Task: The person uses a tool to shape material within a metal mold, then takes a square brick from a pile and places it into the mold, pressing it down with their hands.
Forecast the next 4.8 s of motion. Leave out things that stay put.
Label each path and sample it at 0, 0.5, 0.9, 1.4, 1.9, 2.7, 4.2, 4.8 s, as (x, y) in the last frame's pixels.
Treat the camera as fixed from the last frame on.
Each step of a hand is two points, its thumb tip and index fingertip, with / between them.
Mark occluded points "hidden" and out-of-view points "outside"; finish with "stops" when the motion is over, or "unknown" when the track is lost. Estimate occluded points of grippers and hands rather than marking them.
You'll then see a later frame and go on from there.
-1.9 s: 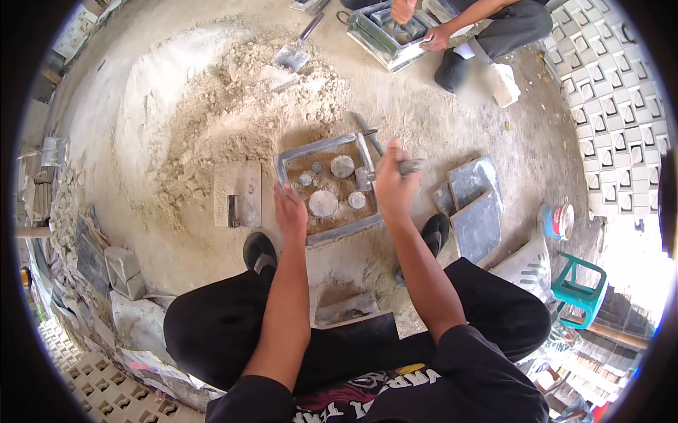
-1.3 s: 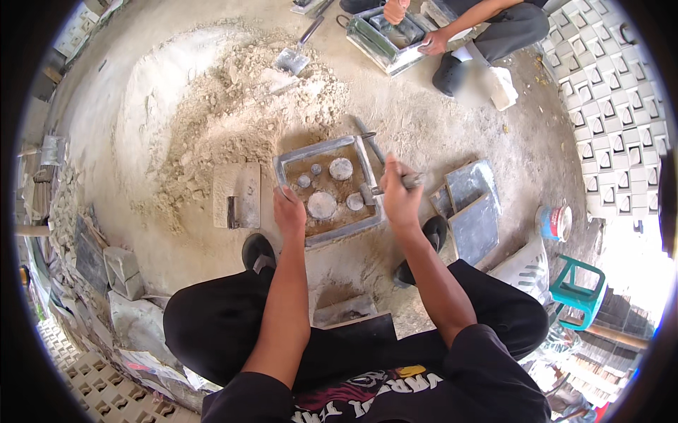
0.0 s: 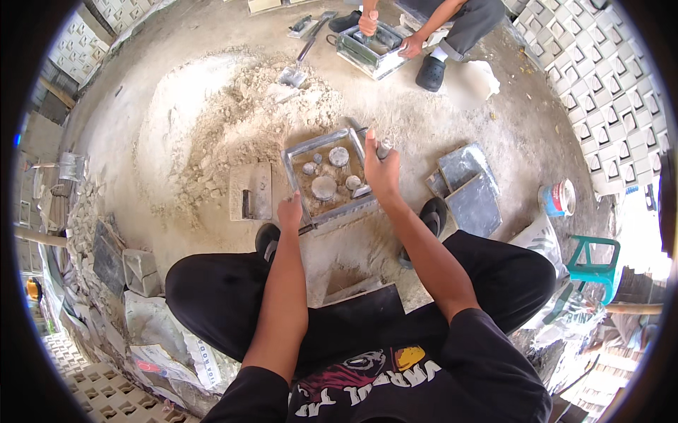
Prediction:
metal hand tamper: (374, 167) (381, 167) (376, 179) (378, 184) (361, 186) (344, 191) (329, 183) (317, 183)
left hand: (299, 193)/(292, 203) (292, 190)/(291, 202) (295, 192)/(294, 205) (306, 193)/(302, 207) (302, 193)/(299, 209) (306, 192)/(306, 202) stops
right hand: (370, 137)/(368, 159) (380, 138)/(376, 159) (370, 149)/(369, 167) (369, 154)/(366, 172) (352, 158)/(352, 178) (337, 166)/(341, 189) (312, 163)/(323, 186) (306, 169)/(312, 187)

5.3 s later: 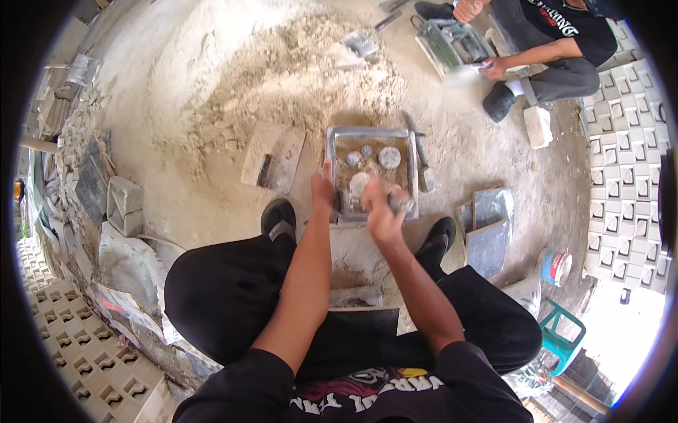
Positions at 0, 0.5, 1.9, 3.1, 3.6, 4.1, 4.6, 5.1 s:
metal hand tamper: (381, 203) (378, 211) (384, 170) (368, 116) (374, 128) (376, 158) (381, 194) (390, 207)
left hand: (329, 155)/(333, 178) (312, 161)/(324, 180) stops
right hand: (381, 183)/(378, 208) (373, 188)/(375, 214) (384, 148)/(383, 173) (364, 92)/(365, 113) (364, 96)/(363, 116) (363, 130)/(366, 152) (371, 168)/(373, 191) (375, 201)/(394, 210)

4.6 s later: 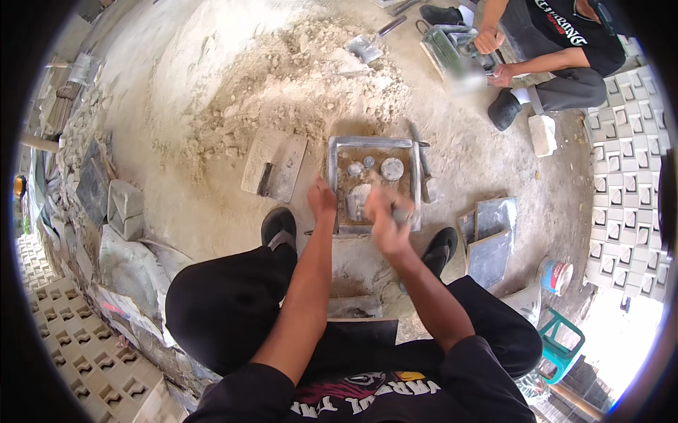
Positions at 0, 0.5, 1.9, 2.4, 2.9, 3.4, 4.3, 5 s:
metal hand tamper: (381, 211) (390, 225) (359, 235) (373, 220) (372, 225) (387, 225) (412, 218) (431, 219)
right hand: (372, 185)/(373, 208) (375, 220)/(394, 228) (344, 229)/(364, 237) (357, 220)/(376, 230) (353, 220)/(371, 226) (373, 222)/(393, 228) (396, 215)/(410, 227) (423, 220)/(433, 230)

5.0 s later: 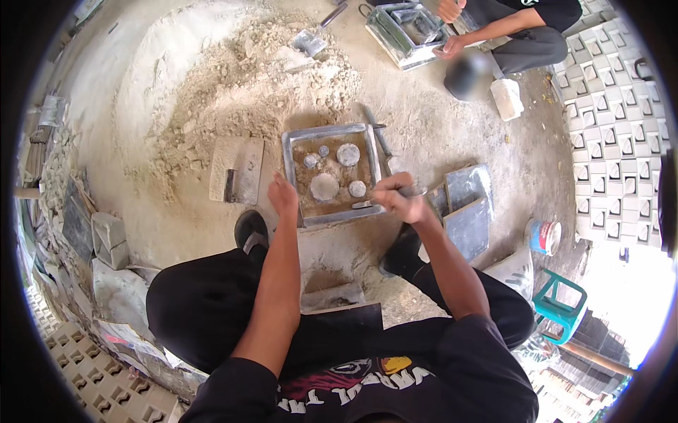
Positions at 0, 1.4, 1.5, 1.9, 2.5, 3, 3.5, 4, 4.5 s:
metal hand tamper: (389, 197) (387, 187) (383, 193) (375, 194) (401, 194) (390, 212) (392, 245) (404, 213) (393, 227)
left hand: (276, 170)/(283, 180) (275, 171)/(284, 184) (274, 171)/(284, 184) (276, 171)/(287, 186) (273, 171)/(283, 184) (277, 171)/(285, 183) (290, 173)/(286, 177) (301, 185)/(289, 183) (301, 198)/(286, 191)
right hand: (380, 199)/(394, 207) (382, 186)/(399, 198) (378, 189)/(391, 200) (366, 190)/(379, 198) (400, 190)/(415, 200) (384, 207)/(392, 216) (390, 244)/(394, 243) (412, 187)/(396, 201) (403, 195)/(390, 215)

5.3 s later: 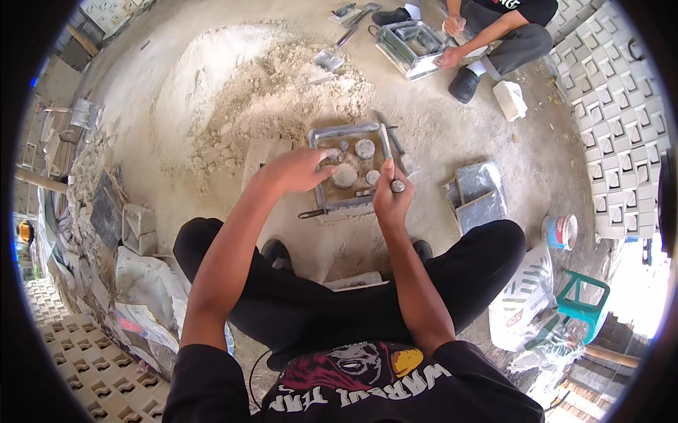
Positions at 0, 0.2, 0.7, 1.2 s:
metal hand tamper: (382, 189) (384, 187) (386, 175) (372, 184)
left hand: (336, 169)/(329, 153) (327, 167)/(318, 153) (330, 157)/(321, 142) (327, 161)/(317, 145)
right hand: (391, 167)/(386, 187) (391, 161)/(387, 183) (394, 152)/(387, 175) (378, 157)/(373, 180)

